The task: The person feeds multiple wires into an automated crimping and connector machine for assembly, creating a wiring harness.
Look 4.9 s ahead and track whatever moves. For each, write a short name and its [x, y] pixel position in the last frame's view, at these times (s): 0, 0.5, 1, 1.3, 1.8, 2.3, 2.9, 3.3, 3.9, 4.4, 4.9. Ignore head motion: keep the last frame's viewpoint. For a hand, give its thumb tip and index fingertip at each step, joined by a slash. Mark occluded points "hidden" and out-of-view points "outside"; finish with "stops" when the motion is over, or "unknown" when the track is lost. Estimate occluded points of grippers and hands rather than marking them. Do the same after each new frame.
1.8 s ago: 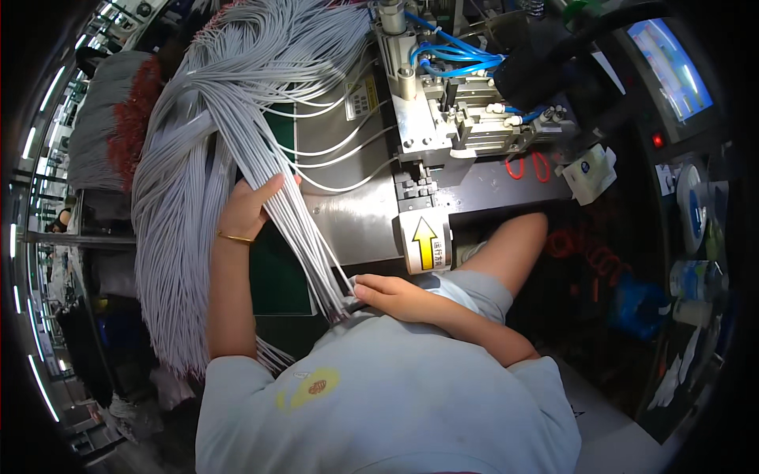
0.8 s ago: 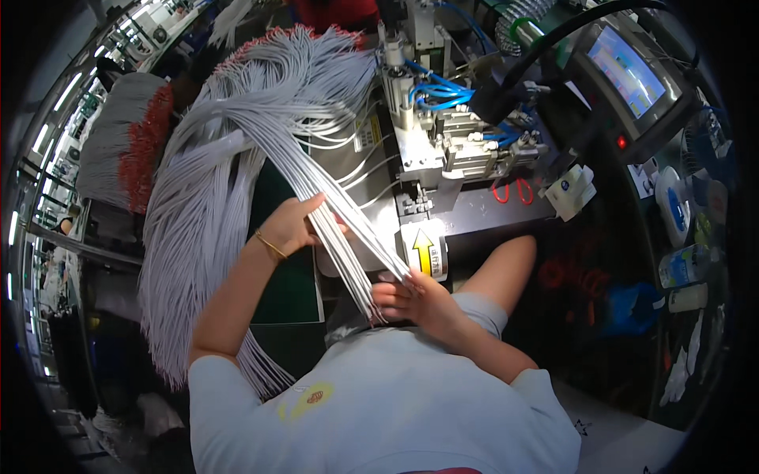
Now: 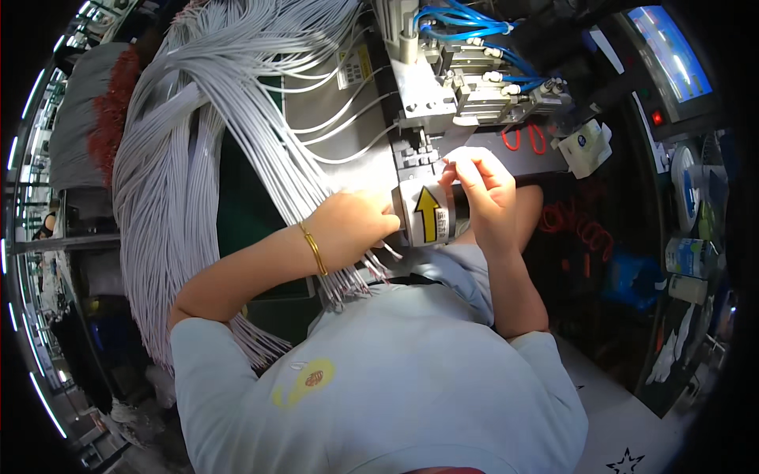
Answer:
single gray cable: [320, 190] [298, 161] [298, 165] [302, 151] [306, 145] [307, 147] [311, 161] [307, 159] [317, 149] stops
left hand: [379, 245]/[376, 225] [406, 168]/[401, 163] [402, 176]/[401, 174] [406, 177]/[408, 176] [409, 170]/[409, 171] [404, 177]/[400, 177] [418, 189]/[419, 171] [416, 193]/[423, 171] [368, 249]/[364, 237] [378, 241]/[369, 228] [377, 237]/[371, 227]
right hand: [457, 164]/[445, 164] [416, 167]/[420, 161] [417, 173]/[419, 167] [428, 170]/[429, 164] [428, 165]/[428, 159] [434, 162]/[434, 165] [440, 158]/[443, 164] [435, 162]/[440, 165] [383, 276]/[439, 295] [381, 281]/[447, 322] [376, 308]/[424, 307]

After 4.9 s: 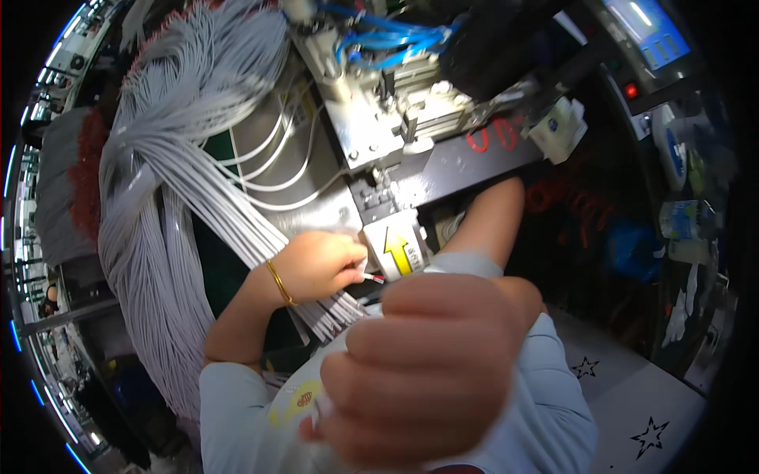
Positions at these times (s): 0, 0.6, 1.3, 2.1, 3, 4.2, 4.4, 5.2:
single gray cable: [275, 235] hidden hidden [283, 247] [259, 211] [266, 215] [265, 216] [271, 205]
left hand: [357, 276]/[349, 266] [390, 358]/[393, 351] [360, 377]/[374, 362] [347, 302]/[344, 292] [368, 211]/[375, 219] [367, 217]/[367, 211] [368, 217]/[369, 214] [362, 213]/[360, 204]
right hand: [339, 393]/[380, 388] [368, 281]/[371, 276] [358, 284]/[361, 279] [408, 240]/[413, 238] [383, 210]/[381, 203] [386, 208]/[388, 209] [397, 201]/[393, 197] [403, 181]/[409, 190]

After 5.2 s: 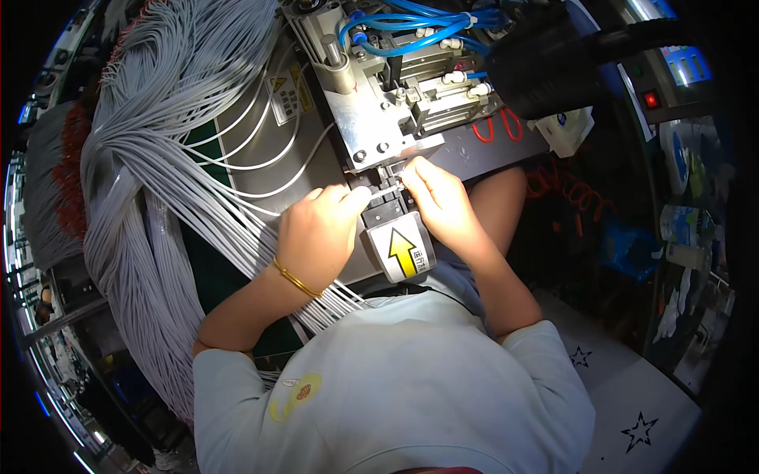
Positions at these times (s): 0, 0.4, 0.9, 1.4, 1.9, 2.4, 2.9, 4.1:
single gray cable: hidden hidden [278, 233] [265, 223] [265, 223] [262, 218] [259, 215] [273, 215]
left hand: [362, 210]/[360, 201] [388, 224]/[395, 192] [373, 279]/[377, 267] [378, 213]/[369, 206] [384, 218]/[382, 216] [377, 209]/[377, 211] [358, 207]/[354, 199] [385, 227]/[385, 202]
right hand: [406, 175]/[412, 184] [405, 177]/[409, 185] [420, 174]/[422, 179] [395, 206]/[394, 198] [390, 208]/[390, 201] [401, 201]/[400, 199] [411, 178]/[412, 184] [412, 180]/[414, 175]

